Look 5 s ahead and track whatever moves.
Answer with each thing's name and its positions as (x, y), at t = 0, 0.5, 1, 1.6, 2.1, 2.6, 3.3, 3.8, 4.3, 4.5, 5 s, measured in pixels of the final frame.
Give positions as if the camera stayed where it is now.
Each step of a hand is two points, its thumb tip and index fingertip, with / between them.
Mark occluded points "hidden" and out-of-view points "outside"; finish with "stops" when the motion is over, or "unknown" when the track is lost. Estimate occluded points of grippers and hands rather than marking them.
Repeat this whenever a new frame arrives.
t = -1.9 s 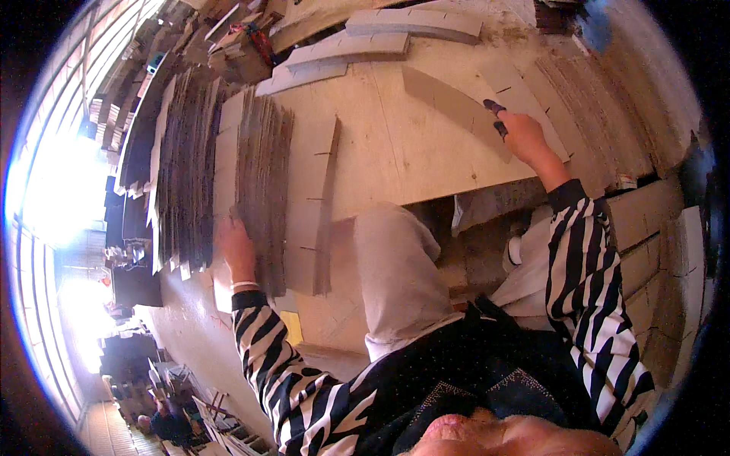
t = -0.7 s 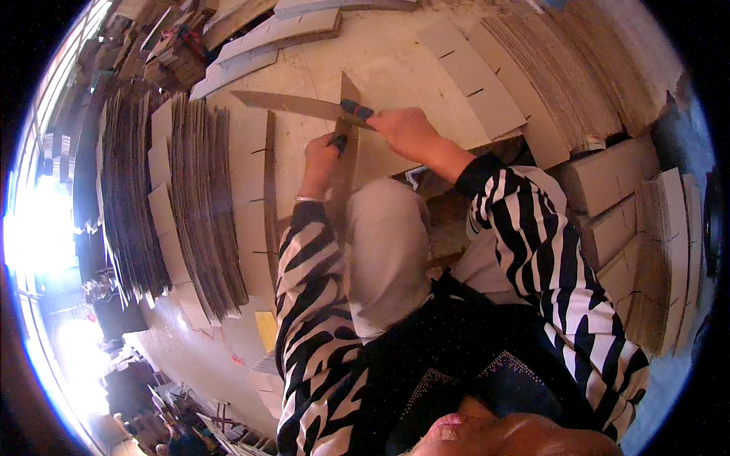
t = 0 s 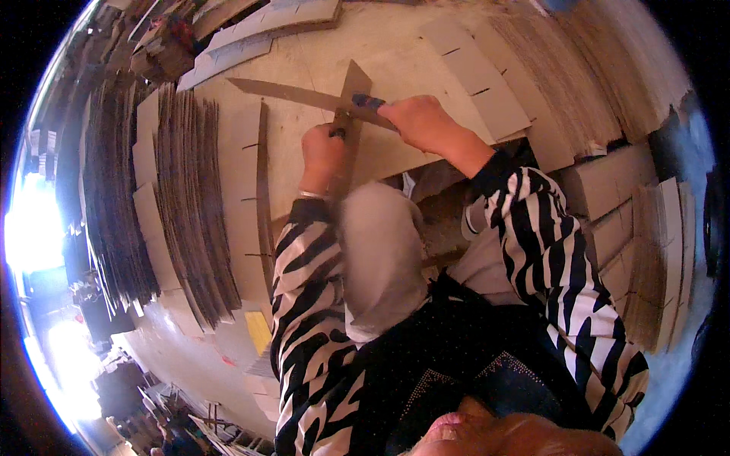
short slotted cardboard strip: (310, 98) (346, 110) (300, 116) (313, 107) (337, 108) (388, 78) (408, 87) (363, 53) outside (398, 54) (405, 56)
long slotted cardboard strip: (346, 148) (367, 164) (346, 168) (358, 154) (373, 149) (376, 149) (391, 136) (339, 100) (306, 74) (374, 104) (357, 135)
long slotted cardboard strip: (244, 185) (244, 185) (260, 202) (296, 182) (328, 158) (345, 131) (354, 127) (306, 110) (285, 72) (352, 93) (338, 107)
long slotted cardboard strip: hidden hidden hidden (350, 153) (350, 153) (318, 171) (269, 184) (250, 178) stops
short slotted cardboard strip: (474, 75) (474, 75) (474, 75) (474, 75) (474, 75) (474, 75) (476, 74) (460, 93) (455, 93) (501, 41) (350, 110)
left hand: (341, 135)/(342, 134) (278, 153)/(261, 147) (257, 169)/(254, 158) (291, 146)/(291, 140) (312, 131)/(321, 125) (299, 204)/(283, 191) (282, 229)/(274, 210) (284, 228)/(281, 222) (271, 165)/(268, 158) (315, 165)/(311, 153) (310, 151)/(306, 143)
right hand: (399, 123)/(388, 117) (411, 130)/(397, 117) (380, 134)/(363, 126) (388, 132)/(372, 123) (409, 122)/(395, 112) (435, 102)/(427, 91) (477, 111)/(483, 97) (475, 135)/(474, 114) (476, 117)/(477, 98) (511, 97)/(516, 81) (404, 124)/(403, 110)

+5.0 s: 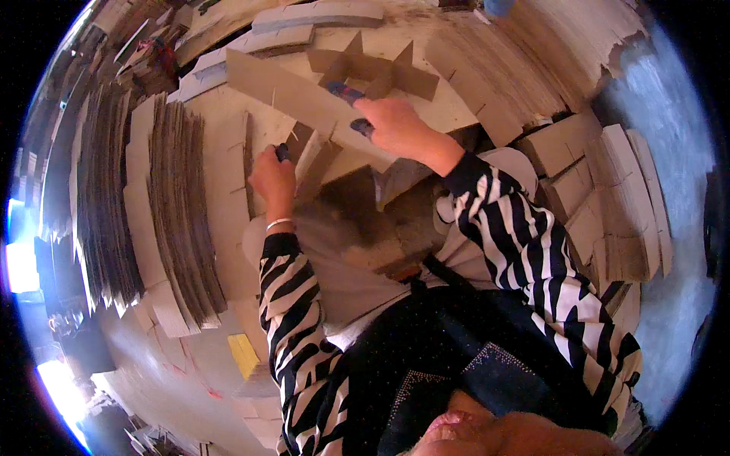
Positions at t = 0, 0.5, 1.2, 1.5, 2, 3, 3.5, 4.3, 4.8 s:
short slotted cardboard strip: (374, 71) (361, 71) (387, 61) (385, 63) (384, 64) hidden hidden (400, 66) (390, 64)
long slotted cardboard strip: (331, 148) (325, 154) (377, 103) (379, 103) (375, 109) (349, 138) (348, 139) (360, 139) (350, 140)
long slotted cardboard strip: (310, 120) (302, 104) (323, 96) (326, 96) (335, 86) (305, 111) (299, 114) (312, 109) (302, 110)
short slotted cardboard strip: (306, 100) (292, 128) (313, 118) (320, 120) (346, 133) (314, 166) (311, 164) (325, 160) (315, 159)
short slotted cardboard strip: hidden hidden hidden hidden hidden (340, 82) (335, 71) (350, 89) (332, 103)
left hand: (284, 160)/(280, 153) (280, 146)/(276, 143) (335, 163)/(334, 155) (339, 166)/(337, 161) (319, 139)/(316, 123) (275, 141)/(270, 126) (279, 136)/(275, 129) (265, 144)/(262, 141) (285, 132)/(279, 126)
right hand: (366, 125)/(365, 112) (359, 124)/(344, 112) (373, 144)/(358, 131) (371, 142)/(355, 131) (399, 139)/(389, 124) (375, 90)/(382, 79) (399, 77)/(401, 68) (368, 107)/(361, 96) (394, 117)/(388, 104)

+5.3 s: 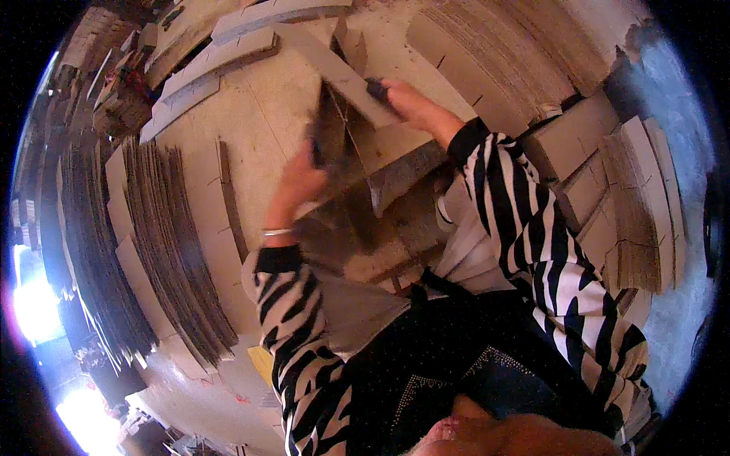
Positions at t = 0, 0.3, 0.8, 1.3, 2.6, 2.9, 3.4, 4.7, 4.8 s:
short slotted cardboard strip: (348, 57) (318, 84) hidden hidden hidden hidden hidden hidden hidden
long slotted cardboard strip: (348, 142) (335, 149) (98, 258) hidden hidden hidden hidden hidden hidden
long slotted cardboard strip: (324, 131) (314, 138) (89, 263) hidden hidden hidden hidden hidden hidden
long slotted cardboard strip: (212, 222) (212, 222) (212, 222) (203, 254) (303, 177) (303, 183) (309, 184) (321, 172) (325, 159)
short slotted cardboard strip: (336, 74) (330, 43) (321, 82) (316, 110) (258, 137) (255, 133) (279, 136) (291, 126) (295, 117)
long slotted cardboard strip: hidden hidden hidden hidden (214, 246) (214, 246) (214, 246) (276, 185) (273, 168)
left hand: (327, 161)/(307, 134) (331, 155)/(308, 124) (126, 310)/(108, 287) (203, 240)/(191, 233) (297, 170)/(303, 164) (299, 173)/(307, 164) (300, 169)/(303, 164) (257, 155)/(262, 154) (254, 160)/(257, 154)
right hand: (365, 89)/(360, 90) (377, 79)/(366, 61) (367, 78)/(356, 64) (381, 115)/(371, 106) (342, 134)/(335, 131) (345, 136)/(333, 134) (356, 140)/(343, 132) (358, 129)/(342, 125) (362, 117)/(346, 110)

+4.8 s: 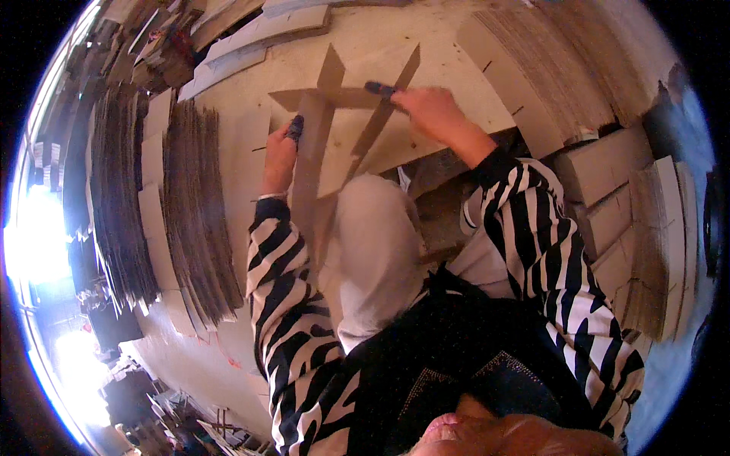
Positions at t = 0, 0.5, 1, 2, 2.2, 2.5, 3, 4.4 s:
long slotted cardboard strip: (365, 142) (370, 142) (365, 119) (358, 132) (366, 121) (394, 91) (385, 109) (369, 133)
short slotted cardboard strip: (342, 98) (391, 81) (380, 56) (410, 44) (402, 45) (411, 43) (410, 53) (376, 73)
long slotted cardboard strip: (314, 142) (337, 133) (332, 109) (328, 96) (326, 84) (329, 86) (335, 89) (318, 111)
short slotted cardboard strip: (504, 80) (504, 80) (428, 49) (324, 117) (317, 124) (328, 126) (338, 140) (343, 158)
short slotted cardboard strip: hidden hidden hidden hidden hidden hidden (509, 78) (354, 90)
left hand: (297, 132)/(300, 127) (289, 213)/(274, 198) (296, 160)/(297, 148) (311, 135)/(306, 125) (330, 155)/(331, 143) (339, 154)/(339, 143) (298, 128)/(287, 108) (306, 131)/(302, 125)
right hand: (406, 108)/(392, 99) (499, 100)/(503, 73) (466, 79)/(470, 61) (363, 111)/(344, 98) (361, 122)/(342, 109) (383, 139)/(370, 127) (549, 111)/(555, 96) (424, 111)/(413, 102)

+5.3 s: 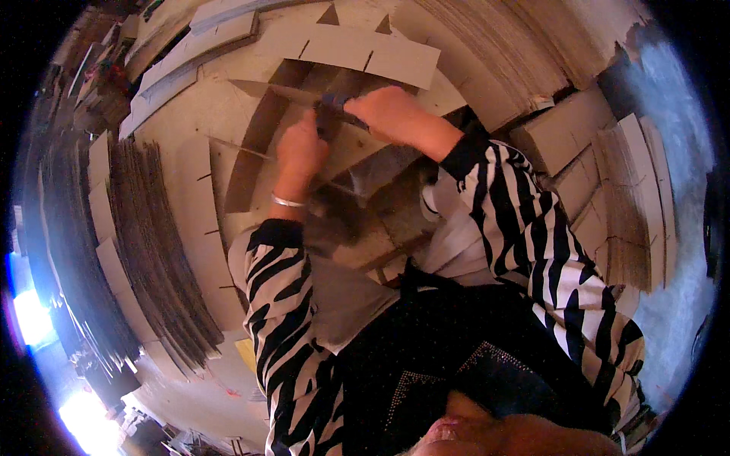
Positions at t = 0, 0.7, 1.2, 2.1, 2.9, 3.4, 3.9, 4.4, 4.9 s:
long slotted cardboard strip: (325, 128) (343, 137) (295, 129) (123, 229) hidden hidden hidden hidden hidden
short slotted cardboard strip: (331, 75) (303, 66) (281, 60) hidden hidden hidden hidden hidden hidden
long slotted cardboard strip: (262, 125) (269, 126) (274, 126) (112, 235) hidden hidden hidden hidden hidden
short slotted cardboard strip: (348, 50) (301, 73) (351, 23) (307, 80) (258, 104) (228, 124) (242, 119) (270, 101) (239, 120)
long slotted cardboard strip: hidden hidden (205, 238) (205, 238) (215, 221) (270, 211) (278, 167) (296, 167) (298, 168)
long slotted cardboard strip: hidden hidden hidden hidden hidden hidden (298, 173) (270, 189) (257, 209)
left hand: (315, 137)/(312, 121) (346, 146)/(321, 118) (270, 159)/(251, 128) (136, 261)/(121, 260) (221, 204)/(215, 198) (253, 175)/(261, 171) (263, 159)/(269, 157) (277, 185)/(269, 170) (250, 182)/(248, 172)
right hand: (373, 117)/(357, 111) (349, 79)/(350, 71) (379, 42)/(378, 25) (359, 81)/(347, 62) (342, 123)/(330, 117) (324, 139)/(312, 137) (326, 136)/(312, 132) (340, 120)/(327, 112) (336, 130)/(320, 124)

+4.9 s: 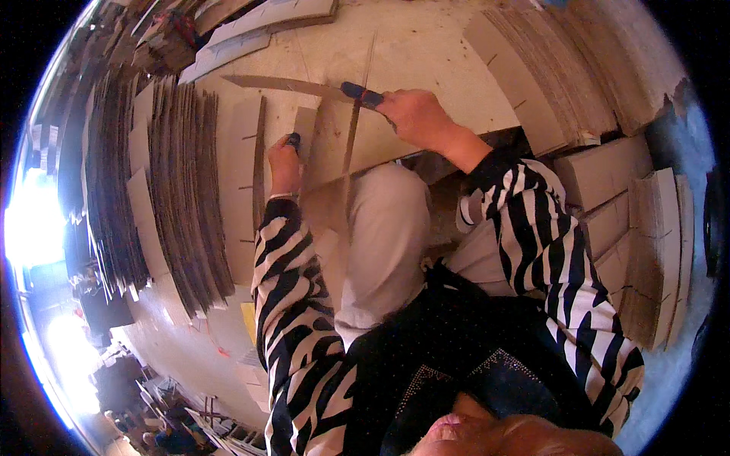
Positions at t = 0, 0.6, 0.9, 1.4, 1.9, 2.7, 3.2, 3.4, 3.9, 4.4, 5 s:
short slotted cardboard strip: (302, 87) (323, 88) (333, 95) (397, 71) (380, 40) (408, 33) (413, 32) (384, 39) (395, 38) (394, 44) (413, 43)
long slotted cardboard strip: (350, 142) (357, 143) (360, 141) (374, 129) (360, 107) (352, 125) (400, 72) (373, 79) (380, 100) (374, 103) (380, 116)
long slotted cardboard strip: (299, 177) (307, 150) (310, 139) (336, 121) (319, 106) (327, 79) (327, 74) (303, 88) (320, 88) (321, 80) (331, 84)
short slotted cardboard strip: hidden (511, 78) (511, 78) (511, 78) (440, 41) (322, 106) (323, 106) (303, 116) (335, 126) (326, 132) (346, 131)
short slotted cardboard strip: hidden hidden hidden hidden hidden (508, 78) (508, 78) (508, 78) (499, 59) (490, 40) (375, 64)
left hand: (298, 149)/(298, 140) (297, 127)/(304, 127) (298, 123)/(303, 118) (278, 201)/(270, 183) (289, 151)/(289, 138) (289, 128)/(285, 122) (334, 146)/(337, 132) (329, 147)/(331, 137) (321, 146)/(322, 139) (305, 109)/(298, 103) (311, 106)/(309, 103)
right hand: (393, 115)/(379, 107) (397, 111)/(383, 106) (406, 113)/(393, 105) (506, 89)/(511, 66) (489, 88)/(490, 70) (374, 115)/(356, 98) (381, 123)/(366, 110) (372, 123)/(356, 113) (460, 101)/(465, 82) (517, 60)/(517, 47) (435, 81)/(424, 67)

